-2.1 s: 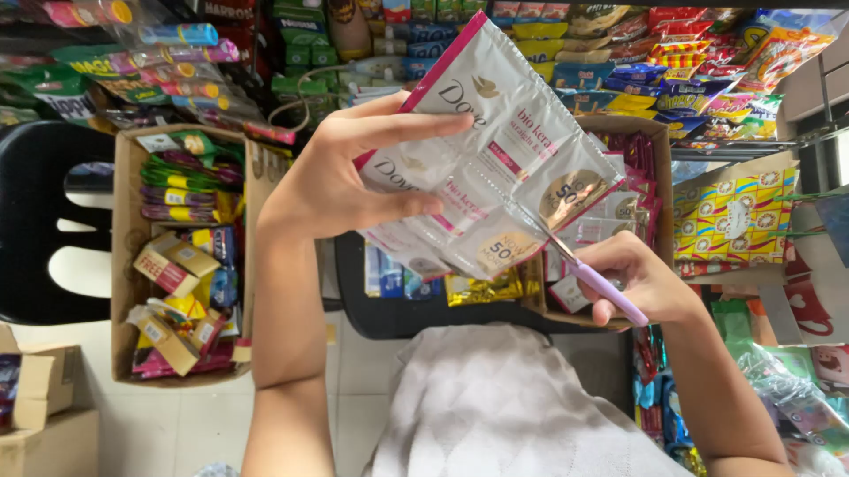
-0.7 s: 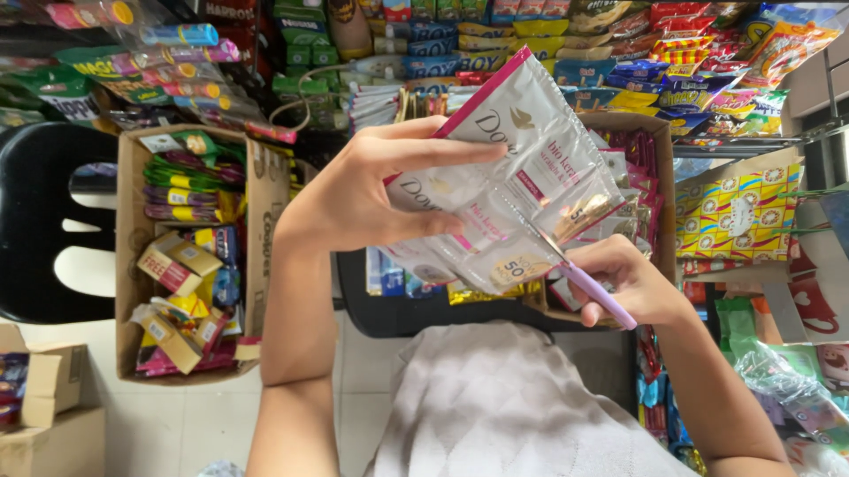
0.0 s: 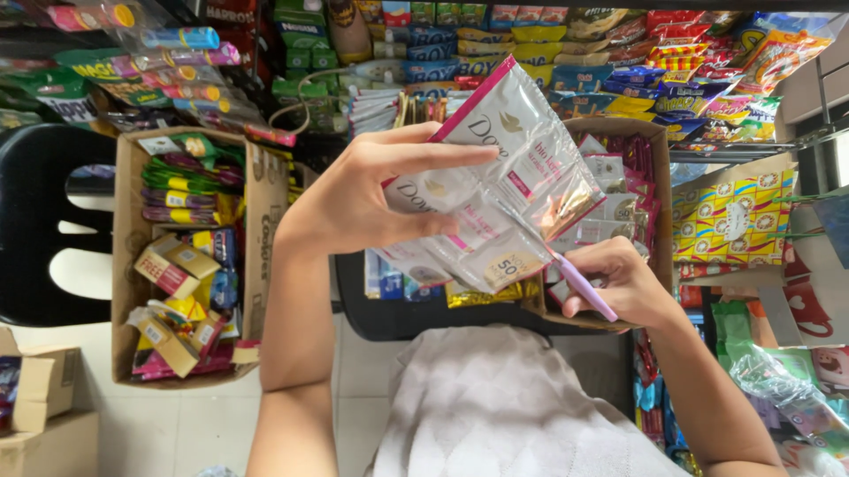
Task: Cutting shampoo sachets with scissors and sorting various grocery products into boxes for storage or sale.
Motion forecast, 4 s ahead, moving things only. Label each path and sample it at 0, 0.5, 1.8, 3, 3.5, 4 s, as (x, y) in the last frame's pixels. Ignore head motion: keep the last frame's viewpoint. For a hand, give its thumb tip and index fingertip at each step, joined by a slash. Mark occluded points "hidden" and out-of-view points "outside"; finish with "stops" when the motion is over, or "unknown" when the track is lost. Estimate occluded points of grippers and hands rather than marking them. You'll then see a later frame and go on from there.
purple-handled scissors: (554, 257) (556, 262) (559, 270) (563, 278) stops
white and pink Dove sachet strip: (528, 148) (528, 156) (547, 182) (566, 200) stops
white and pink Dove sachet strip: (462, 238) (465, 247) (485, 263) (491, 283) stops
left hand: (452, 227)/(490, 154) (452, 232)/(491, 159) (474, 252)/(525, 181) (491, 265)/(543, 175) (491, 262)/(530, 169) (492, 265)/(538, 165)
right hand: (560, 314)/(587, 294) (559, 317)/(579, 298) (569, 328)/(545, 299) (589, 333)/(542, 242) (572, 328)/(539, 277) (563, 321)/(550, 290)

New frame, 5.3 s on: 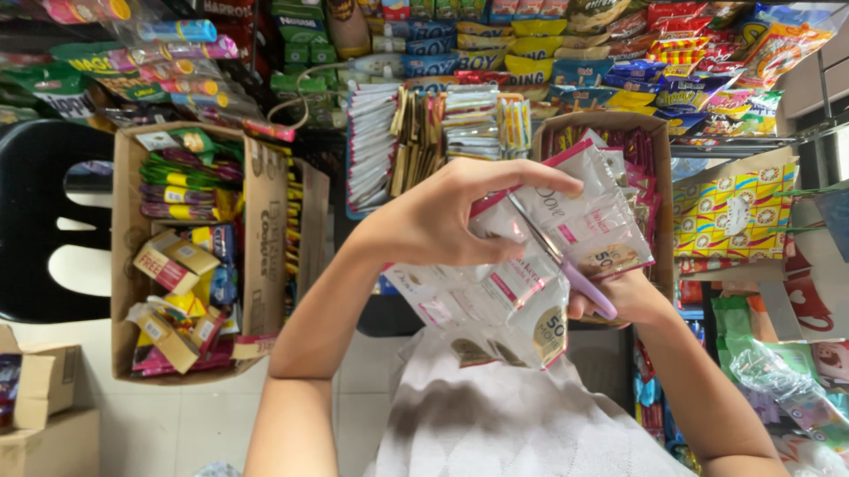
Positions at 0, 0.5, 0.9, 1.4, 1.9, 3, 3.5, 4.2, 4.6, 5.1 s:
purple-handled scissors: (562, 264) (563, 265) (557, 261) (688, 185) (715, 196) (581, 183) (629, 201) (516, 269) (512, 267) (521, 264)
white and pink Dove sachet strip: (584, 212) (589, 220) (590, 217) (584, 201) (632, 225) (524, 168) (490, 145) (426, 122) (423, 132) (441, 133)
white and pink Dove sachet strip: (484, 291) (493, 301) (507, 301) (641, 277) (605, 279) (551, 246) stops
left hand: (509, 254)/(567, 190) (521, 264)/(575, 192) (522, 265)/(584, 189) (545, 263)/(583, 194) (582, 250)/(622, 208) (478, 234)/(497, 262) (460, 188)/(482, 158) (437, 201)/(432, 176) (451, 200)/(449, 177) (454, 205)/(460, 166)
right hand: (567, 303)/(558, 265) (583, 308)/(560, 253) (567, 305)/(554, 257) (616, 222)/(622, 201) (654, 213)/(675, 211) (538, 194)/(565, 191) (559, 215)/(580, 214) (502, 326)/(484, 294) (498, 319)/(504, 310) (514, 326)/(502, 308)

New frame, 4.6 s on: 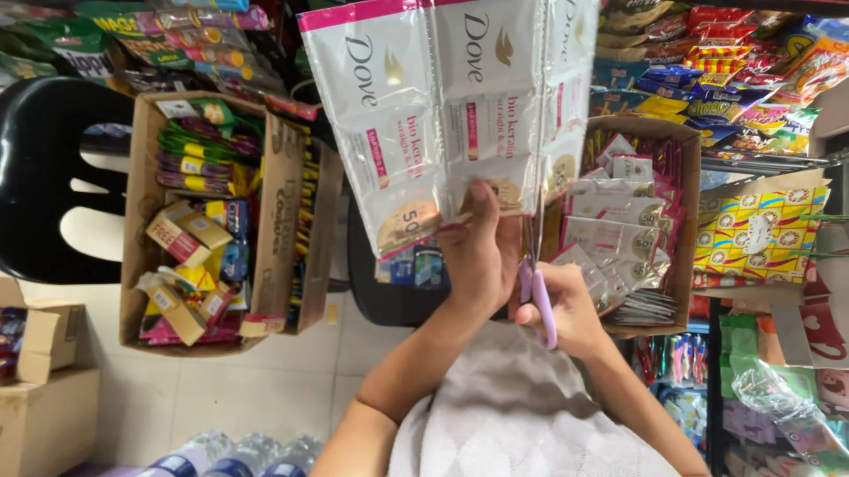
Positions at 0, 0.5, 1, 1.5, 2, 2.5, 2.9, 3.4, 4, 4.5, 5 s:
purple-handled scissors: (533, 265) (544, 263) (544, 262) (540, 259) (554, 253) (556, 250) (556, 247) (572, 250) (575, 250) (582, 248) (593, 240)
white and pink Dove sachet strip: (458, 119) (479, 121) (473, 123) (475, 121) (500, 135) (509, 138) (509, 137) (525, 165) (531, 167) (536, 171) (541, 181)
left hand: (479, 191)/(479, 167) (486, 197)/(495, 157) (482, 196)/(486, 155) (485, 195)/(481, 158) (506, 208)/(494, 176) (510, 206)/(507, 180) (513, 206)/(515, 181) (530, 222)/(538, 227) (531, 227)/(530, 229) (533, 228)/(538, 236) (542, 237)/(546, 230)
right hand: (516, 317)/(519, 307) (533, 325)/(519, 306) (523, 316)/(530, 309) (512, 305)/(523, 306) (534, 308)/(522, 291) (529, 299)/(531, 292) (521, 289)/(535, 293) (549, 293)/(540, 279) (537, 287)/(546, 285) (547, 283)/(549, 282) (553, 280)/(555, 274)

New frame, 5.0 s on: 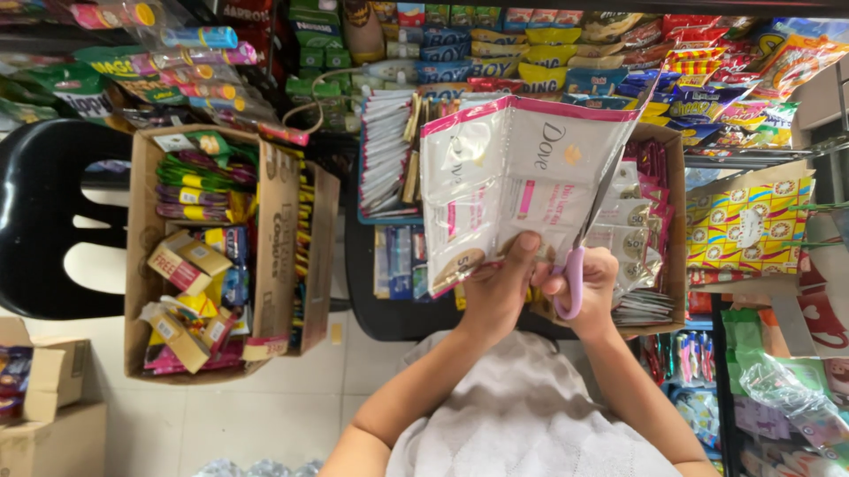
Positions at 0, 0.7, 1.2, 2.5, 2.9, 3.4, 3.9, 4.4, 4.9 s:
purple-handled scissors: (580, 242) (576, 239) (588, 239) (634, 253) (610, 254) (601, 248) (570, 262) (560, 290) (559, 284)
white and pink Dove sachet strip: (524, 188) (520, 189) (533, 203) (590, 219) (574, 226) (555, 216) (510, 196) (505, 208) (522, 212)
single Dove sachet: hidden hidden hidden (695, 215) (616, 274) (612, 266) stops
left hand: (529, 242)/(533, 236) (528, 239)/(532, 238) (533, 249)/(543, 249) (576, 259)/(576, 242) (572, 259)/(568, 239) (550, 246)/(542, 223) (471, 185)/(476, 180) (478, 174)/(479, 172) (501, 180)/(508, 165)
right hand: (543, 284)/(546, 279) (537, 268)/(544, 279) (561, 280)/(554, 274) (599, 269)/(593, 292) (589, 260)/(584, 288) (589, 256)/(571, 281) (570, 292)/(562, 300) (581, 335)/(565, 333) (578, 334)/(566, 332)

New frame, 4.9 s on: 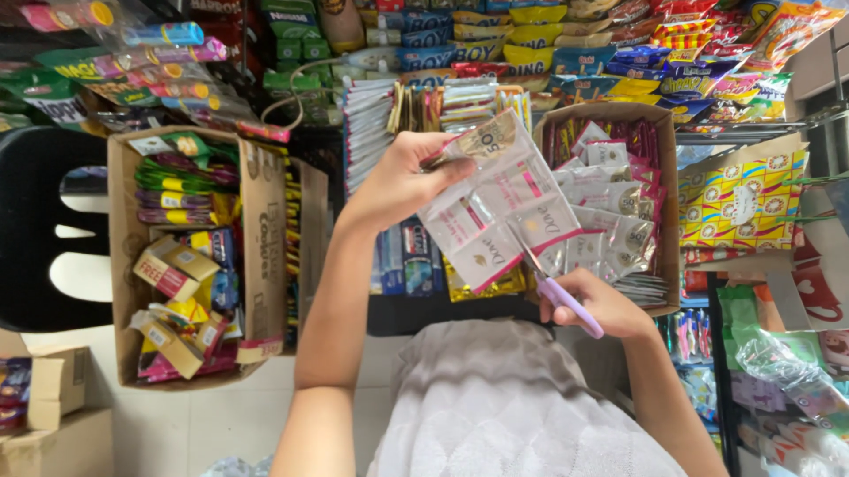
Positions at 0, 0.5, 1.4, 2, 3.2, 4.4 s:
white and pink Dove sachet strip: (496, 203) (500, 200) (497, 197) (494, 200) (515, 215) (518, 220)
left hand: (473, 171)/(480, 155) (470, 169)/(477, 152) (468, 169)/(476, 146) (467, 170)/(474, 152) (490, 190)/(499, 154) (489, 238)/(526, 162)
right hand: (560, 323)/(551, 320) (560, 323)/(550, 319) (555, 320)/(557, 321) (540, 320)/(556, 322) (544, 326)/(545, 318) (555, 328)/(551, 324)

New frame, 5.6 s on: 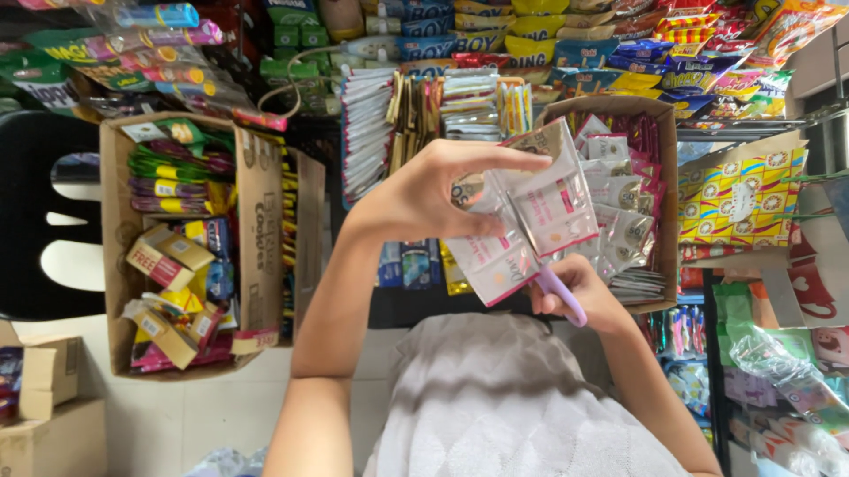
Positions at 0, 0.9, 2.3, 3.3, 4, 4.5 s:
white and pink Dove sachet strip: (520, 215) (527, 225) (530, 244) (514, 260) (520, 293) (525, 293)
left hand: (494, 236)/(541, 161) (505, 250)/(557, 169) (523, 256)/(574, 173) (531, 264)/(556, 200) (542, 284)/(554, 243) (546, 292)/(566, 251)
right hand: (544, 309)/(543, 309) (548, 312)/(534, 305) (554, 315)/(537, 307) (553, 324)/(535, 319) (563, 320)/(537, 301) (574, 321)/(531, 288)

